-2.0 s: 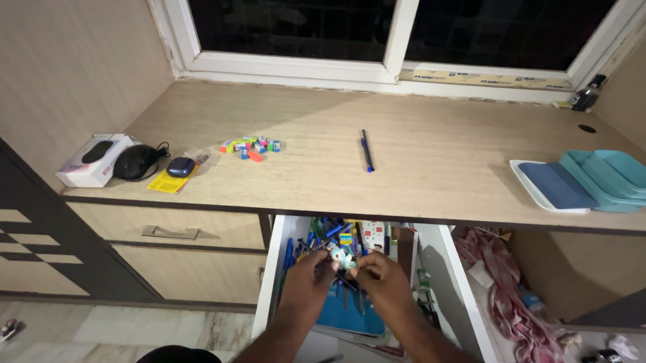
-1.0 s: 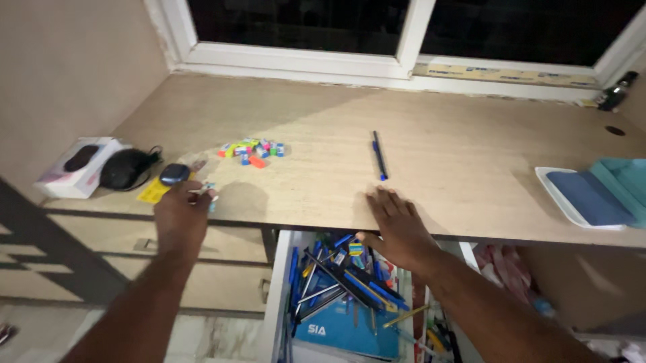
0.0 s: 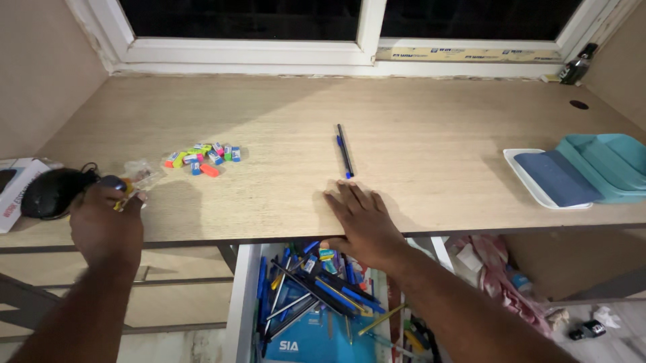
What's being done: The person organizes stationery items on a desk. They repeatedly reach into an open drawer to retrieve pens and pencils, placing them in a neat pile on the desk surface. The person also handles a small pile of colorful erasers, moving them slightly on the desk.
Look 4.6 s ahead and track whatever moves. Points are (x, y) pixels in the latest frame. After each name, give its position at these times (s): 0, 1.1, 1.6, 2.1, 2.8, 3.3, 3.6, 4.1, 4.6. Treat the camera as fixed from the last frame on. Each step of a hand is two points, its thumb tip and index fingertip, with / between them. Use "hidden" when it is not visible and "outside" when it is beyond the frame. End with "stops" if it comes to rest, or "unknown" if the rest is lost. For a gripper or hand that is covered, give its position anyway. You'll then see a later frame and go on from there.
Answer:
pile of colorful erasers: (201, 159) (210, 156) (215, 150) (217, 146) (199, 139) (199, 148) stops
blue and white eraser: (236, 154) (236, 154) (239, 148) (250, 150) (260, 149) stops
pair of dark pens with blue caps: (344, 151) (345, 148) (340, 141) (339, 138) (339, 137) (341, 143) stops
left hand: (140, 200)/(117, 199) (237, 168)/(181, 141) (230, 153)/(202, 133) (245, 146)/(208, 121) (238, 136)/(209, 117) (275, 179)/(243, 138) (281, 212)/(262, 174) (321, 322)/(315, 277) (318, 355)/(330, 326)
right hand: (323, 246)/(329, 193) (310, 213)/(322, 171) (315, 169)/(326, 147) (315, 164)/(328, 143) (316, 164)/(331, 143) (318, 168)/(320, 141) (313, 203)/(316, 171) (344, 295)/(337, 268) (357, 334)/(342, 307)

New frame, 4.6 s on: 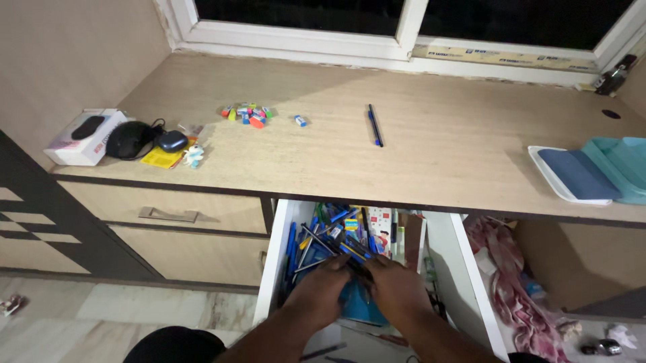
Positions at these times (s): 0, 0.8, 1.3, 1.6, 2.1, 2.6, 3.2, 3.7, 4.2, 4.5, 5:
black pen: hidden (361, 250) (350, 157) (346, 151) (344, 132) (348, 132) (351, 137) stops
left hand: (340, 298)/(352, 275) (338, 260)/(343, 250) (348, 182)/(353, 165) (349, 169)/(353, 153) (346, 154)/(354, 135) (348, 159)/(355, 136) (340, 212)/(349, 192) (338, 286)/(345, 249) (334, 298)/(346, 277) (338, 299)/(356, 276) (339, 296)/(353, 277)
right hand: (374, 284)/(363, 261) (382, 253)/(377, 241) (370, 196)/(360, 171) (364, 179)/(356, 159) (358, 159)/(358, 142) (366, 160)/(359, 140) (369, 204)/(364, 181) (366, 277)/(357, 255) (354, 301)/(348, 287) (356, 299)/(349, 285) (356, 298)/(355, 281)

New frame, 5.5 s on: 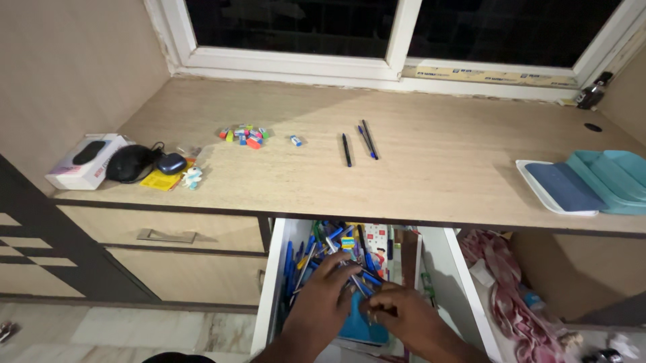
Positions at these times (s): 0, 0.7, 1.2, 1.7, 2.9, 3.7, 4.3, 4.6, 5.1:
thin grey striped pen: (361, 288) (375, 179) (368, 150) stops
bright blue pen: hidden hidden hidden hidden (366, 264) (359, 261) (363, 217) (366, 186) (361, 162)
left hand: (349, 291)/(357, 270) (364, 295)/(369, 280) (365, 313)/(380, 294) (365, 311)/(384, 289) (352, 284)/(358, 266) (356, 283)/(343, 252) (360, 261)/(358, 224) (348, 233)/(355, 201) (353, 202)/(349, 174)
right hand: (376, 318)/(368, 313) (373, 211)/(370, 202) (368, 172)/(365, 165) (367, 177)/(366, 169) (377, 280)/(374, 260) (371, 278)/(367, 261) (363, 240)/(363, 231) (364, 212)/(364, 194) (364, 184)/(360, 168)

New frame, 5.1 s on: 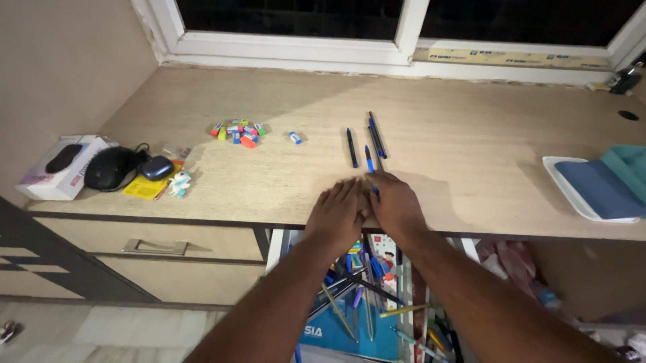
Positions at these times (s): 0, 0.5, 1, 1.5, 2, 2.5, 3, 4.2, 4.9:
bright blue pen: (370, 166) (371, 151) (366, 145) (367, 148) stops
black pen with blue tip: (376, 289) (376, 289) (376, 289) (376, 289) (376, 289) (376, 289) (364, 296) (363, 292) (343, 243)
left hand: (361, 213)/(356, 180) (362, 192)/(357, 161) (358, 182)/(357, 153) (353, 195)/(347, 166) (345, 264)/(345, 224) (342, 321)/(359, 288) (347, 326)/(358, 304) (348, 308)/(353, 294) (359, 292)/(362, 252)
right hand: (373, 192)/(368, 173) (370, 174)/(371, 158) (374, 169)/(365, 157) (381, 181)/(373, 162) (386, 232)/(380, 210) (387, 291)/(381, 252) (392, 315)/(376, 297) (382, 313)/(373, 299) (378, 308)/(362, 271)

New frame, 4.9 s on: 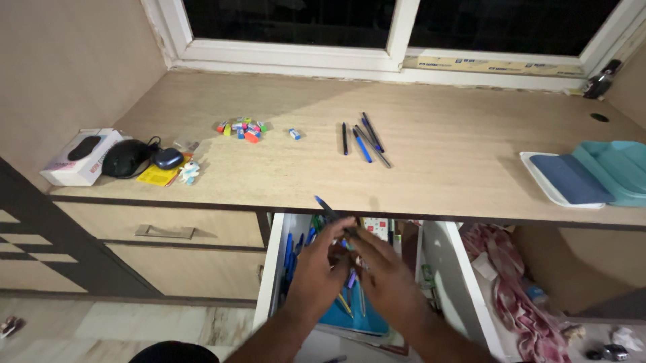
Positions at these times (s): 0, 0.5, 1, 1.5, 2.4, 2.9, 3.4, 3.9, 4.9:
black pen with blue tip: (334, 216) (375, 160) (364, 141) (361, 140) (357, 147) stops
light blue and white pen: (404, 313) (404, 313) (404, 313) (404, 313) (404, 313) (404, 313) hidden hidden (378, 283)
left hand: (347, 255)/(350, 220) (340, 199)/(328, 170) (347, 179)/(335, 153) (349, 178)/(339, 149) (339, 195)/(326, 167) (359, 270)/(352, 226) (361, 324)/(366, 301) (359, 326)/(364, 306) (370, 310)/(371, 306)
right hand: (364, 269)/(350, 238) (375, 195)/(377, 174) (361, 174)/(365, 152) (357, 167)/(364, 146) (373, 191)/(369, 168) (386, 250)/(374, 233) (388, 310)/(386, 300) (388, 309)/(387, 301) (383, 282)/(382, 268)

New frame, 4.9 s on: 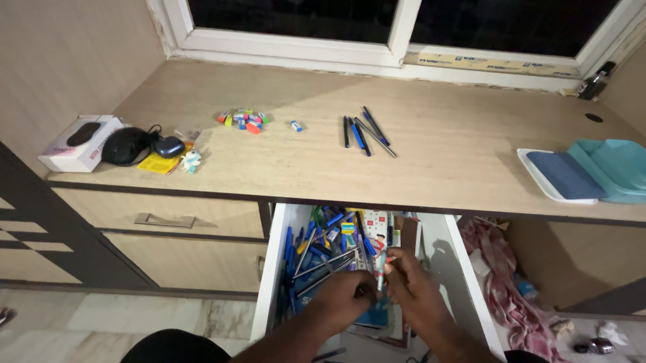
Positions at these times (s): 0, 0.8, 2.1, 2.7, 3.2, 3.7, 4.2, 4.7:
light blue and white pen: (382, 271) (374, 186) (369, 129) (366, 128) (368, 139) stops
left hand: (374, 298)/(375, 293) (363, 220)/(370, 204) (353, 173)/(341, 145) (350, 171)/(341, 144) (347, 185)/(337, 159) (324, 232)/(339, 208) (314, 245)/(328, 231) (313, 260)/(326, 253)
right hand: (387, 270)/(386, 257) (372, 231)/(370, 207) (363, 153)/(368, 140) (363, 156)/(365, 141) (366, 187)/(369, 170) (361, 229)/(368, 197) (297, 307)/(285, 283) (309, 302)/(305, 300)

